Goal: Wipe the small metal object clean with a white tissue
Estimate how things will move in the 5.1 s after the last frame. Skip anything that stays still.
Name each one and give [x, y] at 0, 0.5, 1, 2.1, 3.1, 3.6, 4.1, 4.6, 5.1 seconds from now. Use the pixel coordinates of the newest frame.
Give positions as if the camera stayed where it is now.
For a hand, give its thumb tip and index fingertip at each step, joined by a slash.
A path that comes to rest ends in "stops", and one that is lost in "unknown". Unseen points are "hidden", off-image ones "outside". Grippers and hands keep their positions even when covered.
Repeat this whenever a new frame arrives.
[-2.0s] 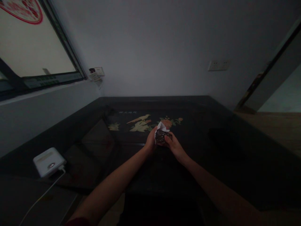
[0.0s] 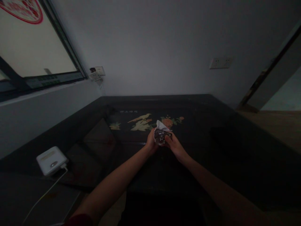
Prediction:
white tissue: [161, 127] [165, 134] hidden [159, 126] [160, 128] [161, 131] stops

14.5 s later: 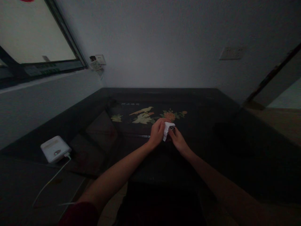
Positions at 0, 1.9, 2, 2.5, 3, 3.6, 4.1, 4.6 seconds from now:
white tissue: [167, 129] hidden [163, 126] [163, 126] [162, 122] [162, 122] [164, 126] [162, 125]

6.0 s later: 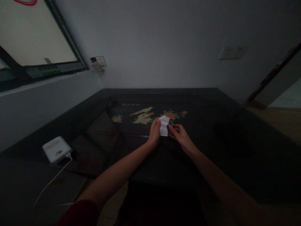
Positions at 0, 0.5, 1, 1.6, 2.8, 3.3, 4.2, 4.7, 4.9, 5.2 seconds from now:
small shiny metal object: [170, 127] [173, 128] [169, 127] [173, 132] [175, 133] [166, 126] [167, 126] stops
white tissue: [164, 125] [167, 127] [163, 125] [170, 128] [171, 129] [160, 122] [161, 125] stops
left hand: [161, 121]/[163, 118] [166, 121]/[169, 117] [159, 118]/[165, 121] [165, 123]/[172, 121] [167, 124]/[173, 123] [159, 118]/[166, 120] [160, 118]/[165, 119] stops
right hand: [169, 126]/[172, 126] [173, 123]/[175, 125] [169, 126]/[168, 125] [167, 129]/[168, 127] [167, 131]/[168, 125] [166, 130]/[170, 126] [167, 129]/[170, 126] [166, 129]/[168, 127] [167, 129]/[167, 126] [166, 129]/[164, 129]

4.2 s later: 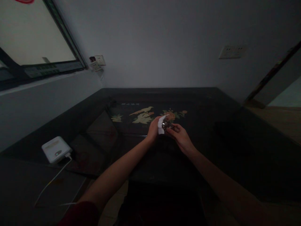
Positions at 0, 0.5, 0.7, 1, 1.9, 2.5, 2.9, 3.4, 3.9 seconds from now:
white tissue: [161, 124] [161, 125] [161, 125] [163, 125] [160, 123] [164, 125] [162, 126] [167, 126] [161, 125]
right hand: [167, 129]/[170, 125] [167, 128]/[168, 126] [167, 128]/[167, 126] [166, 129]/[164, 129] stops

